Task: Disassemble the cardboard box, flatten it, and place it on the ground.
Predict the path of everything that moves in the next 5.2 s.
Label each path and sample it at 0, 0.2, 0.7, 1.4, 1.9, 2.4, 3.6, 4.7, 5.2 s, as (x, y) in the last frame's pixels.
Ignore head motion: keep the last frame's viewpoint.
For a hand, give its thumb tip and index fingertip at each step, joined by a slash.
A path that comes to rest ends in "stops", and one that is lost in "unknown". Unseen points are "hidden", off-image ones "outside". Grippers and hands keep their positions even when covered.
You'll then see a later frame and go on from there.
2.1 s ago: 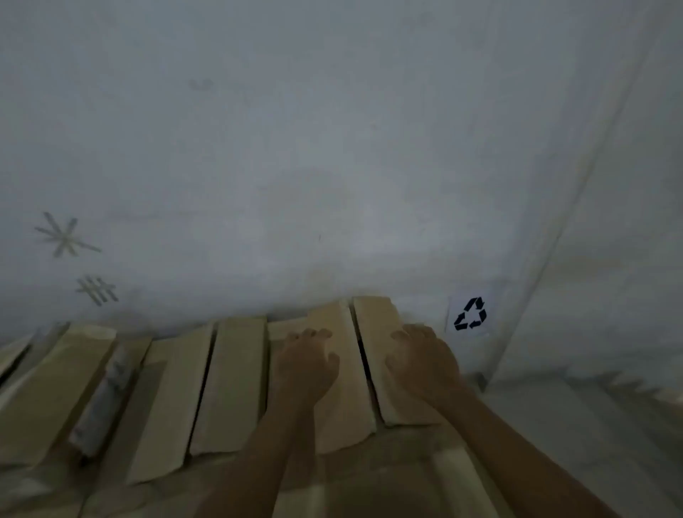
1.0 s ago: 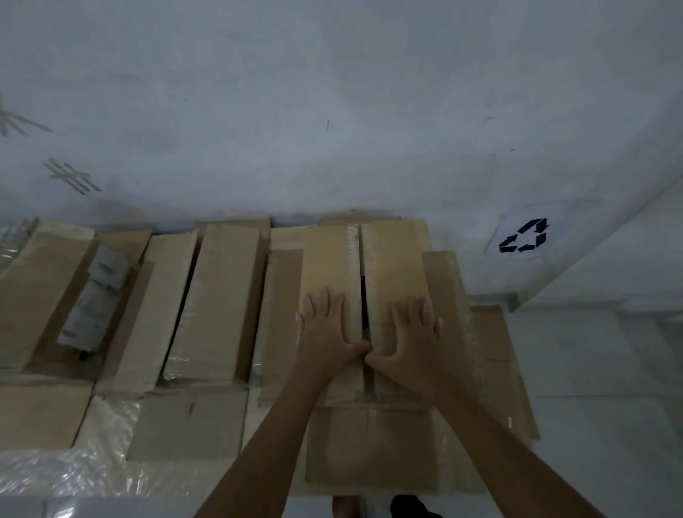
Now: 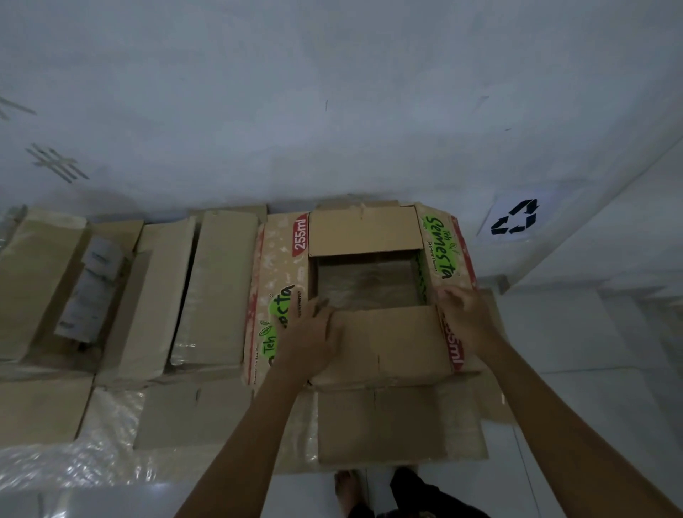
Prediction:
Teh Semesta cardboard box: (368, 296) (370, 294) (365, 301) (367, 294) (366, 316) (374, 322) (380, 302) (422, 322) (395, 341)
left hand: (338, 321)/(335, 311) (330, 307)/(337, 310) (324, 269)/(328, 247) (344, 180)/(315, 162) (296, 274)/(262, 268) (327, 278)/(328, 258) (374, 310)/(357, 276) (384, 309)/(347, 289) (318, 304)/(319, 302)
right hand: (439, 289)/(434, 291) (448, 292)/(445, 287) (424, 351)/(444, 292) (416, 379)/(459, 314) (428, 390)/(457, 320) (425, 314)/(438, 306) (409, 273)/(412, 258) (467, 320)/(473, 290) (477, 335)/(478, 327)

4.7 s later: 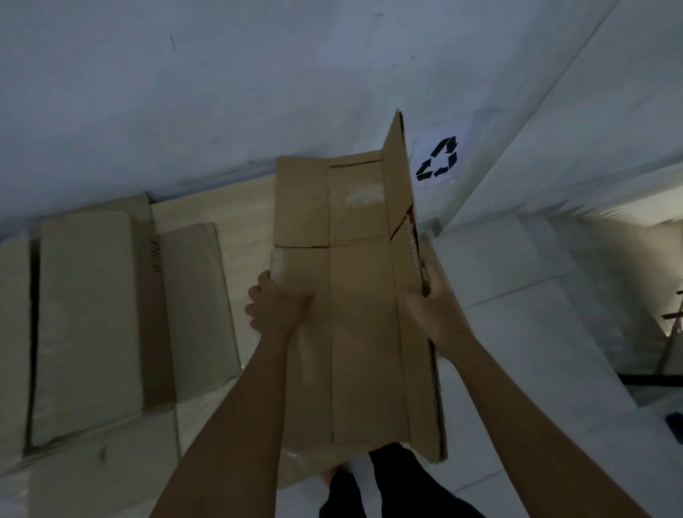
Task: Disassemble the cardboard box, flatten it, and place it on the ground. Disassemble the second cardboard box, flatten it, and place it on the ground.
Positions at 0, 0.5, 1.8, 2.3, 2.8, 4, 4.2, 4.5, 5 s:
Teh Semesta cardboard box: (357, 299) (331, 327) (503, 314) (435, 315) (416, 309) (450, 295) (450, 295) (450, 295) hidden
left hand: (316, 291)/(269, 278) (233, 307)/(234, 303) (440, 280)/(435, 291) (395, 319)/(392, 325) (384, 311)/(378, 315) (468, 331)/(452, 309) (501, 361)/(479, 333) (462, 472)/(427, 430) outside
right hand: (403, 290)/(405, 254) (416, 303)/(416, 293) (561, 269)/(555, 269) (480, 302)/(477, 301) (453, 292)/(454, 293) (497, 331)/(492, 311) (534, 344)/(524, 324) (488, 409)/(466, 373) outside

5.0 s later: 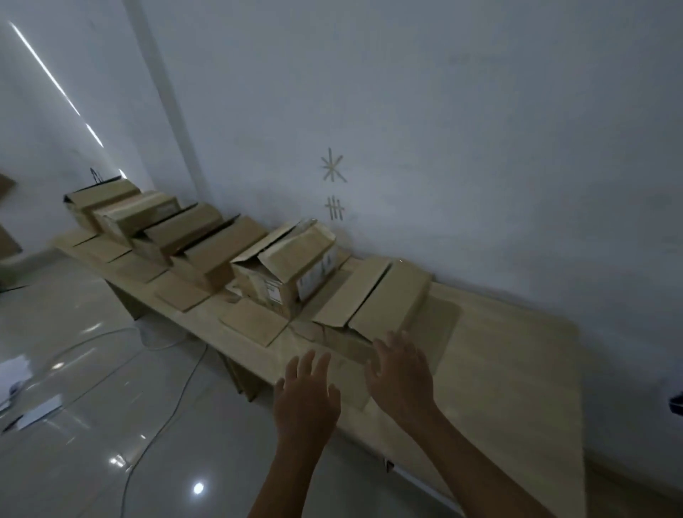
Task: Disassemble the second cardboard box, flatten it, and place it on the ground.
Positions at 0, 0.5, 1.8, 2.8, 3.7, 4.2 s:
Panther cardboard box with yellow print: (371, 304) (371, 304) (382, 320) (400, 330) (396, 342) (388, 349)
left hand: (335, 384)/(328, 351) (340, 310)/(344, 289) (344, 306)/(349, 287) (353, 322)/(357, 311) (361, 295)/(371, 280) (372, 298)/(384, 270)
right hand: (369, 361)/(375, 341) (366, 304)/(376, 315) (366, 331)/(370, 326) (406, 340)/(417, 340) (384, 352)/(426, 345) (392, 353)/(407, 359)

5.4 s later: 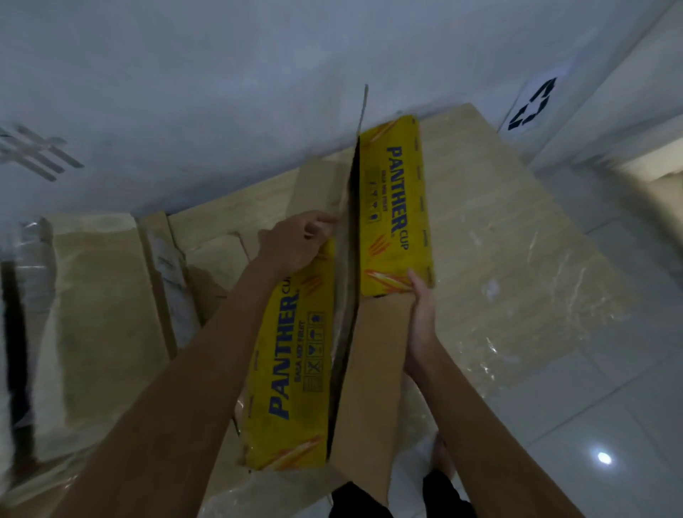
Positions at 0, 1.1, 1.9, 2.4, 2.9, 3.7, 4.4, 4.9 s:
Panther cardboard box with yellow print: (347, 299) (370, 324) (397, 313) (381, 311) (409, 323) outside outside (647, 184)
left hand: (329, 225)/(338, 223) (380, 317)/(360, 284) (357, 318)/(336, 301) (335, 289)/(306, 287) (330, 285)/(326, 284) (600, 221)/(570, 216) (651, 129)/(644, 125) (575, 191)/(580, 191)
right hand: (406, 272)/(377, 270) (384, 274)/(384, 237) (460, 280)/(459, 252) (422, 297)/(423, 262) (475, 297)/(472, 277) outside outside (647, 157)/(637, 158)

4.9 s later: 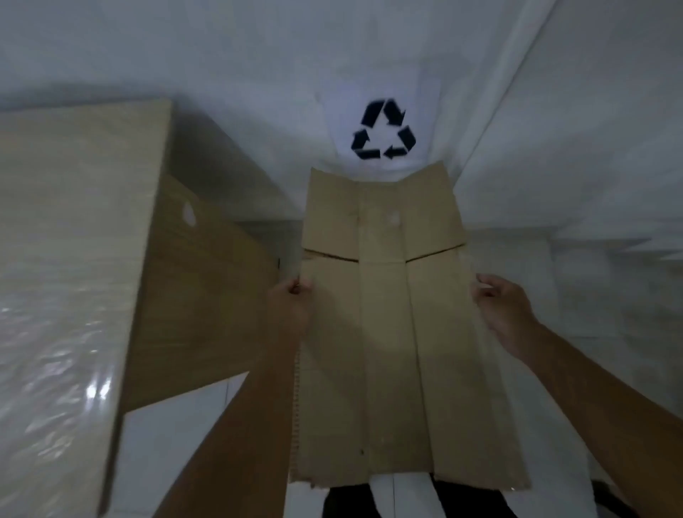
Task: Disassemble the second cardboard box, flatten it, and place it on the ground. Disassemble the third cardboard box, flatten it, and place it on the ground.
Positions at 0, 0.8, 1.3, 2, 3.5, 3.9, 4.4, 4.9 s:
Panther cardboard box with yellow print: (390, 331) (375, 308) (371, 306) (371, 306) hidden hidden hidden hidden
left hand: (309, 286)/(312, 290) (331, 301)/(330, 302) (356, 329)/(351, 308) outside outside outside outside outside
right hand: (469, 285)/(469, 278) (419, 302)/(418, 302) (405, 327)/(413, 315) outside outside outside outside outside

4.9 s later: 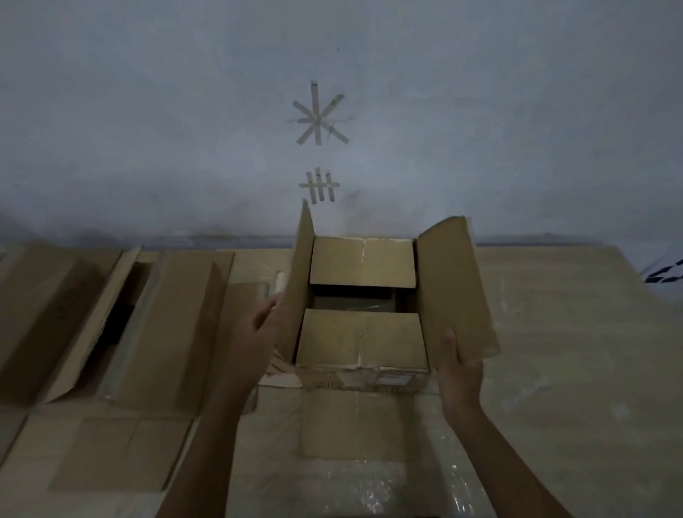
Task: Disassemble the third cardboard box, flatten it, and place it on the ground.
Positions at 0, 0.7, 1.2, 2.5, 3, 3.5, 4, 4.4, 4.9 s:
PICO cardboard box with torn tape marks and labels: (361, 304) (362, 310) (360, 306) (350, 319) (360, 321) (361, 324) (381, 342) (414, 344) (468, 360)
left hand: (283, 306)/(293, 299) (335, 329)/(319, 315) (331, 317)/(311, 300) (252, 317)/(217, 312) (290, 347)/(229, 323) (372, 430)/(389, 373) (527, 486)/(498, 409) (459, 390)/(440, 349) (422, 355)/(391, 342)
right hand: (447, 333)/(452, 338) (427, 333)/(430, 319) (412, 295)/(423, 268) (454, 255)/(471, 235) (405, 288)/(404, 287) (381, 290)/(379, 282) (462, 317)/(452, 310) (503, 312)/(493, 301) (561, 336)/(550, 318)

